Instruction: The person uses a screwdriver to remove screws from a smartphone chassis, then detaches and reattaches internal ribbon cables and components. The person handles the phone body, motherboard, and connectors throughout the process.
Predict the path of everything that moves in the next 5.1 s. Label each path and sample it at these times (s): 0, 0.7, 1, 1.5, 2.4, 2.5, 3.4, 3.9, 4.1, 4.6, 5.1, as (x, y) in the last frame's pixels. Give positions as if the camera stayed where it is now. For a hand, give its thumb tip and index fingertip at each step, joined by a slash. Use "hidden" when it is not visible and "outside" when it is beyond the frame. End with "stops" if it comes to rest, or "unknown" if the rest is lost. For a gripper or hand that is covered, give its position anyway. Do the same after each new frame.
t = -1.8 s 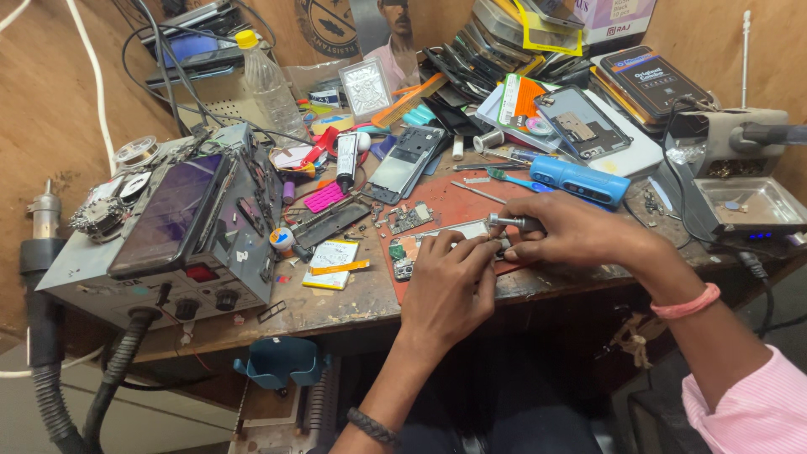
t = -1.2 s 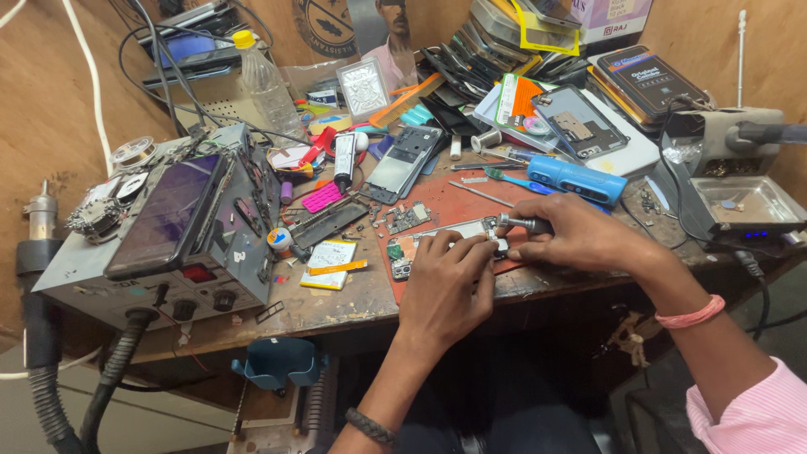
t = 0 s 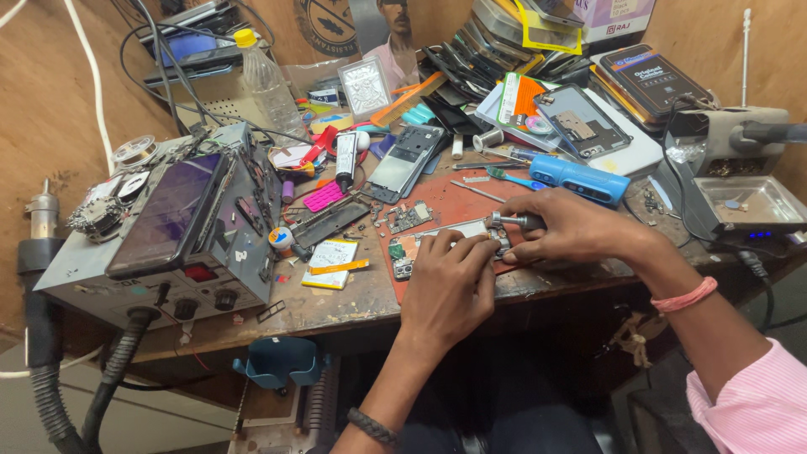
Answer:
precision screwdriver: (514, 221) (517, 221) (520, 217) (523, 219) (517, 222) (521, 220) (522, 219) (517, 220) (517, 212) (513, 216) (543, 180)
left hand: (486, 267)/(493, 244) (482, 255)/(484, 223) (479, 256)/(481, 220) (478, 259)/(482, 220) (487, 259)/(479, 225) (484, 258)/(486, 230) (487, 264)/(494, 248) (487, 270)/(495, 250) (487, 266)/(493, 250) (489, 265)/(491, 241) (492, 267)/(500, 248)
right hand: (517, 259)/(503, 218) (510, 258)/(499, 218) (512, 258)/(506, 219) (515, 244)/(505, 227) (509, 251)/(507, 217) (511, 252)/(506, 218) (514, 257)/(507, 219) (508, 253)/(499, 224) (508, 251)/(499, 228) (510, 250)/(497, 231) (517, 205)/(521, 202)

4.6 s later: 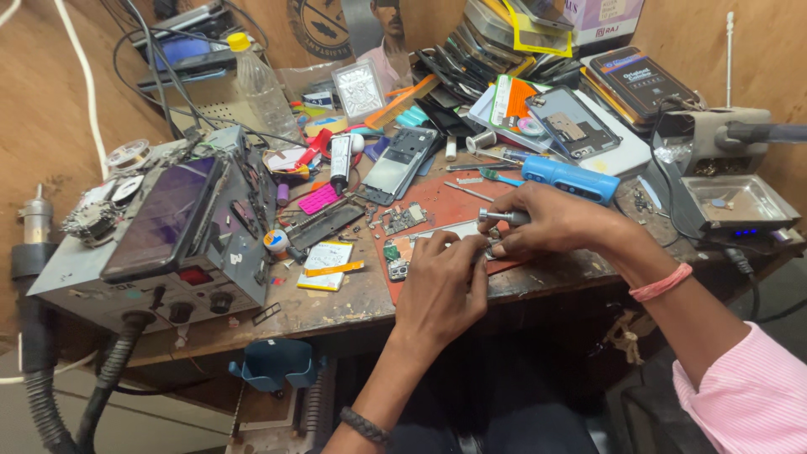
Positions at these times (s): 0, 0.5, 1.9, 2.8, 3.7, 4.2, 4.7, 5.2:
precision screwdriver: (503, 216) (531, 180) (512, 229) (515, 224) (550, 196) (536, 195) (529, 201) (520, 199)
left hand: (480, 265)/(481, 241) (482, 267)/(489, 247) (478, 261)/(470, 225) (480, 260)/(477, 229) (500, 253)/(485, 232) (467, 210)/(464, 202) (460, 204)/(454, 201) (482, 251)/(468, 237)
right hand: (500, 250)/(487, 230) (506, 204)/(510, 202) (510, 254)/(499, 226) (510, 253)/(499, 218) (518, 196)/(524, 206) (526, 205)/(513, 192) (523, 208)/(522, 188) (524, 205)/(517, 179)

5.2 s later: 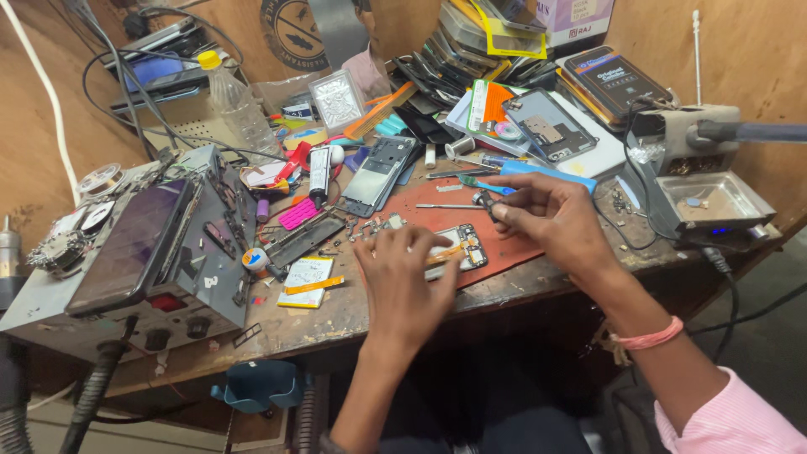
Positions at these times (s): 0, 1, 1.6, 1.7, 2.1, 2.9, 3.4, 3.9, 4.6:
open smartphone chassis: (431, 255) (423, 260) (417, 261) (416, 261) (416, 262) (416, 261) (412, 263) (415, 262) (421, 262)
left hand: (459, 260)/(444, 246) (470, 280)/(454, 248) (465, 280)/(447, 244) (463, 280)/(449, 236) (463, 281)/(459, 246) (463, 281)/(445, 228) (459, 280)/(441, 228) (448, 266)/(444, 253) (453, 254)/(440, 230)
right hand: (500, 212)/(492, 185) (489, 241)/(468, 227) (498, 252)/(478, 244) (496, 250)/(478, 243) (486, 238)/(470, 209) (479, 244)/(473, 226) (487, 243)/(479, 228) (477, 262)/(470, 247) (484, 237)/(481, 225)

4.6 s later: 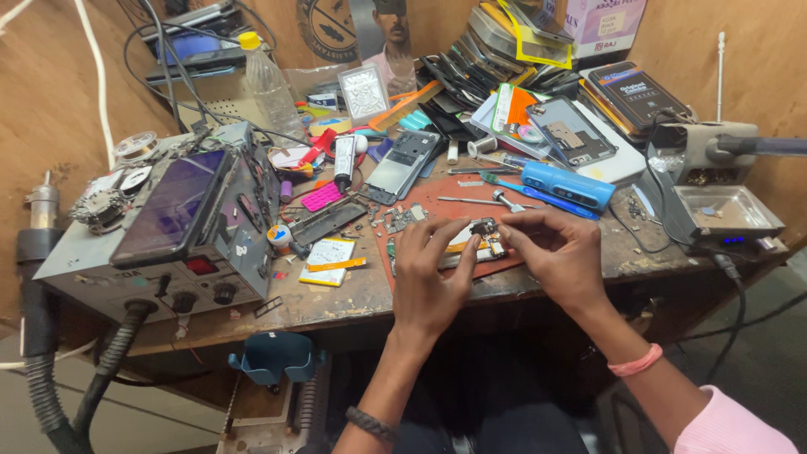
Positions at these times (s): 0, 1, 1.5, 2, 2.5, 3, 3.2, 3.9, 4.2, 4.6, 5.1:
small black phone component: (482, 227) (489, 225) (497, 223) (496, 224) (497, 222) (501, 225) (494, 224) (504, 225) (505, 213) (516, 211) (515, 206)
left hand: (477, 243)/(466, 218) (439, 211)/(444, 200) (495, 236)/(496, 229) (485, 227)/(483, 221) (488, 229)/(484, 224) (500, 229)/(489, 230) (481, 218)/(465, 219) (504, 236)/(498, 225) (503, 222)/(497, 226) (476, 241)/(471, 230) (477, 257)/(481, 242)
right hand: (505, 229)/(503, 218) (512, 222)/(509, 213) (517, 219)/(514, 210) (516, 220)/(513, 212) (516, 220)/(515, 213) (516, 222)/(513, 216) (514, 222)/(512, 214) (522, 221)/(516, 217) (503, 243)/(509, 190) (512, 229)/(521, 187) (512, 226)/(515, 190)

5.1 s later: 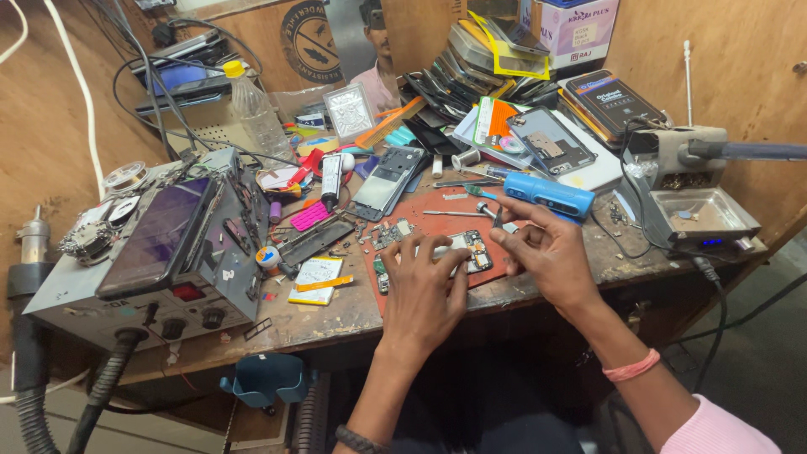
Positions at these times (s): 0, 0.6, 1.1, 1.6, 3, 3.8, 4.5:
precision screwdriver: (501, 221) (501, 221) (501, 221) (501, 221) (499, 221) (508, 189) (508, 205)
small black phone component: (498, 218) (478, 243) (475, 246) (469, 244) hidden hidden hidden
right hand: (495, 238)/(497, 202) (487, 271)/(480, 239) (486, 271)/(478, 242) (478, 264)/(469, 251) (504, 238)/(517, 221) (505, 203)/(518, 154) (498, 219)/(516, 175)

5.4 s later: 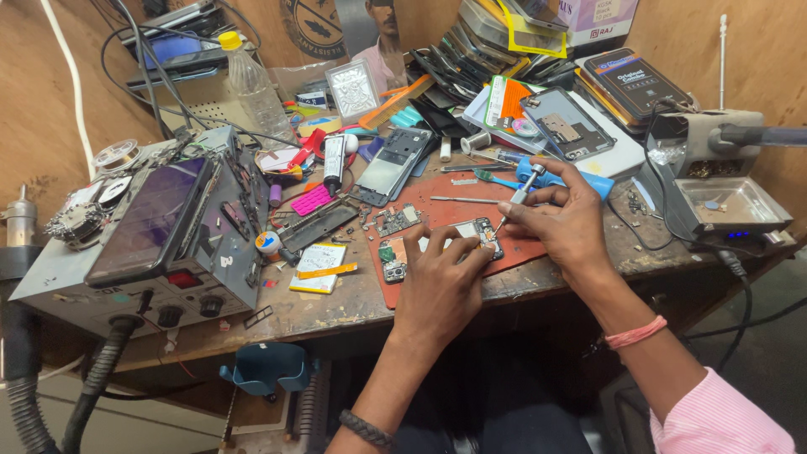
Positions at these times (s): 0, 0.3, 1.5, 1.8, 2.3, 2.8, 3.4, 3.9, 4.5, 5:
precision screwdriver: (520, 195) (519, 195) (511, 198) (501, 206) (500, 203) (493, 208) (491, 204) (493, 201) (494, 203) (502, 205)
right hand: (506, 208)/(530, 163) (505, 209)/(529, 162) (494, 212)/(518, 158) (480, 227)/(485, 163) (485, 209)/(487, 160) (476, 207)/(461, 161) (474, 210)/(464, 165) (474, 201)/(476, 166) (480, 211)/(474, 151) (490, 215)/(490, 154)

